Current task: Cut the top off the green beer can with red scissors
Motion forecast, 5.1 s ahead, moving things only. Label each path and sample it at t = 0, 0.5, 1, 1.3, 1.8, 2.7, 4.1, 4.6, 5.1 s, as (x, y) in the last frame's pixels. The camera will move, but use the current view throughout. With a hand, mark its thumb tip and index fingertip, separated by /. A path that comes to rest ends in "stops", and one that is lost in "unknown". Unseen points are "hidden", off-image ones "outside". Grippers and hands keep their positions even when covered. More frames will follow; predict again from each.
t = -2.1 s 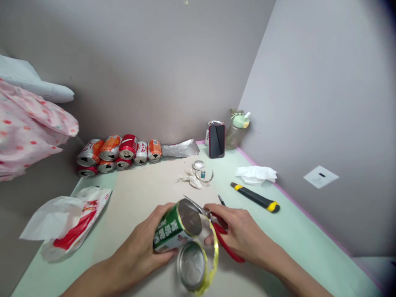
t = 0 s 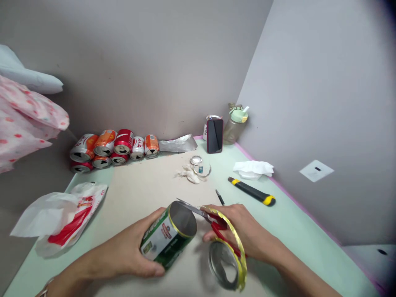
green beer can: (168, 235) (173, 224) (174, 235) (172, 236) (164, 216) (170, 219) (173, 224) (155, 208) (152, 207)
red-handled scissors: (212, 219) (210, 221) (209, 227) (209, 226) (212, 214) (210, 203) (204, 210) (203, 212) (202, 213)
silver can top with yellow strip: (225, 264) (212, 262) (217, 266) (213, 265) (199, 237) stops
left hand: (163, 275)/(178, 211) (178, 250)/(176, 200) (176, 267)/(185, 217) (173, 274)/(183, 213) (162, 241)/(168, 195) (164, 227)/(171, 199) (169, 251)/(179, 203) (143, 219)/(163, 197) (140, 213)/(162, 193)
right hand: (201, 231)/(206, 228) (197, 228)/(202, 222) (196, 237)/(204, 231) (197, 234)/(209, 233) (203, 215)/(206, 214) (216, 202)/(209, 190) (210, 210)/(200, 196) (210, 213)/(199, 196) (190, 232)/(191, 209)

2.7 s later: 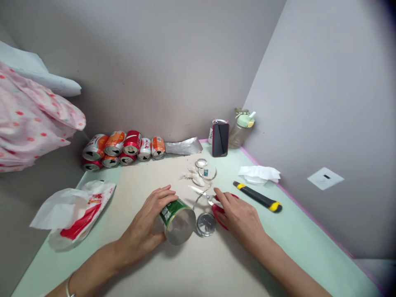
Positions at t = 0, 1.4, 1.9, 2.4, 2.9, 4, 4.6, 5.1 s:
green beer can: (177, 219) (181, 224) (164, 207) (161, 206) (164, 201) (165, 200) (161, 201) (159, 195)
red-handled scissors: (215, 206) (209, 212) (209, 214) (209, 215) (222, 204) (209, 186) (184, 197) (197, 193)
silver can top with yellow strip: (205, 224) (205, 224) (205, 224) (205, 224) (205, 205) (198, 178) (194, 181) (194, 181)
left hand: (171, 227)/(179, 199) (178, 250)/(185, 204) (153, 218)/(170, 197) (151, 211)/(170, 193) (160, 212)/(171, 194) (150, 189)/(167, 190) (147, 183)/(164, 190) (151, 185)/(168, 194)
right hand: (221, 205)/(215, 193) (216, 213)/(206, 199) (215, 216)/(205, 198) (198, 233)/(197, 210) (208, 205)/(210, 192) (202, 185)/(203, 174) (177, 199)/(179, 193) (185, 196)/(189, 189)

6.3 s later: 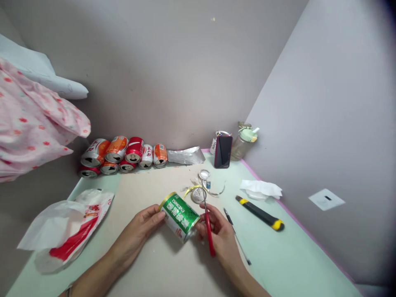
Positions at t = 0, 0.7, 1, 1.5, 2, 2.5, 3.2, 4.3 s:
green beer can: (180, 216) (181, 216) (178, 223) (167, 201) (166, 201) (169, 205) (170, 204) (173, 211)
red-handled scissors: (208, 221) (206, 224) (206, 223) (209, 217) (204, 226) (202, 231) (206, 230) (206, 228)
left hand: (167, 211)/(169, 216) (167, 212)/(170, 214) (165, 209)/(177, 211) (157, 200)/(165, 193) (158, 206)/(160, 186) (163, 215)/(161, 191) (163, 211)/(164, 190) (161, 217)/(168, 198)
right hand: (194, 223)/(199, 208) (191, 225)/(194, 213) (196, 224)/(199, 210) (202, 216)/(197, 209) (194, 230)/(191, 213) (189, 238)/(190, 218) (196, 233)/(197, 230) (197, 233)/(195, 218)

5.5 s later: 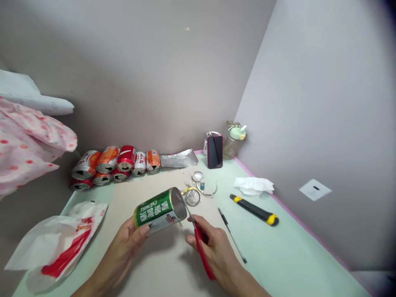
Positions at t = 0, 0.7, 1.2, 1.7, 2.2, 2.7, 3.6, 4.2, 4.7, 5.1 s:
green beer can: (160, 211) (161, 215) (160, 213) (163, 221) (160, 218) (171, 233) (177, 223) (177, 230) (184, 217) (198, 203)
red-handled scissors: (197, 234) (197, 234) (197, 234) (198, 234) (197, 231) (208, 218) (212, 217) (212, 221) (219, 216) (232, 211)
left hand: (150, 219)/(157, 203) (153, 224)/(165, 220) (151, 220)/(163, 214) (151, 229)/(163, 217) (148, 219)/(163, 212) (156, 251)/(172, 221) (114, 191)/(123, 196) (112, 190)/(110, 184) (120, 180)/(117, 182) (146, 188)/(142, 185)
right hand: (186, 235)/(186, 226) (185, 236)/(186, 224) (185, 235)/(187, 232) (185, 236)/(186, 225) (183, 233)/(188, 233) (193, 226)/(195, 211) (197, 223)/(198, 211) (198, 226)/(198, 213) (206, 218)/(206, 206) (218, 209)/(219, 199)

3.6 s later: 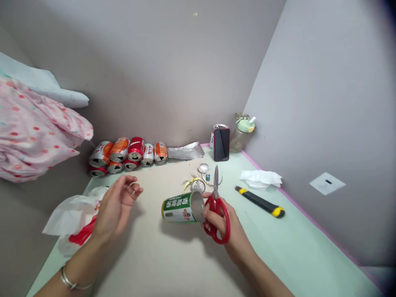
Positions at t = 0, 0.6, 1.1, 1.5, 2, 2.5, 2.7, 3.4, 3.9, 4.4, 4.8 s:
green beer can: (183, 208) (182, 213) (189, 203) (203, 191) (196, 196) (194, 198) (188, 203) (180, 214) (163, 197) (166, 200) (166, 200)
red-handled scissors: (216, 205) (216, 208) (223, 204) (236, 200) (229, 202) (228, 202) (222, 205) (214, 208) (202, 217) stops
left hand: (127, 176)/(134, 181) (124, 178)/(122, 173) (131, 169)/(129, 170) (154, 175)/(151, 173) (34, 121)/(50, 131) (162, 184)/(162, 183) (177, 214)/(179, 203) (174, 229)/(183, 217) (163, 213)/(168, 206) (167, 216)/(170, 210) (168, 215)/(172, 209)
right hand: (202, 208)/(203, 199) (202, 211)/(203, 200) (210, 205)/(210, 194) (222, 197)/(224, 188) (215, 200)/(217, 191) (214, 202)/(215, 192) (208, 205)/(209, 196) (201, 212)/(203, 198) (188, 227)/(192, 204) (190, 223)/(193, 215) (191, 223)/(194, 219)

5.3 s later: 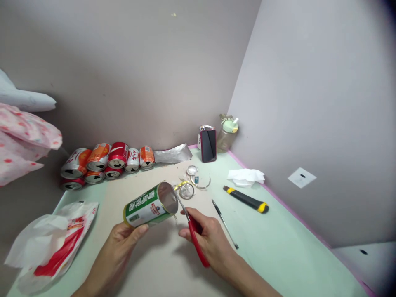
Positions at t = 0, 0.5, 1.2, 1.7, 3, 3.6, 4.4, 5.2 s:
green beer can: (150, 205) (155, 210) (153, 206) (155, 208) (158, 209) (158, 214) (160, 211) (163, 227)
red-handled scissors: (191, 225) (192, 225) (193, 222) (192, 223) (192, 223) (192, 222) (196, 218) (197, 215)
left hand: (150, 222)/(159, 211) (152, 224)/(162, 213) (145, 212)/(153, 199) (152, 215)/(159, 204) (151, 213)/(159, 208) (153, 218)/(162, 212) (150, 212)/(161, 206) (156, 231)/(167, 221)
right hand: (179, 228)/(182, 225) (180, 226)/(183, 221) (181, 225)/(181, 224) (180, 226)/(183, 225) (180, 223)/(184, 229) (180, 225)/(184, 219) (184, 217)/(187, 218) (180, 225)/(184, 209)

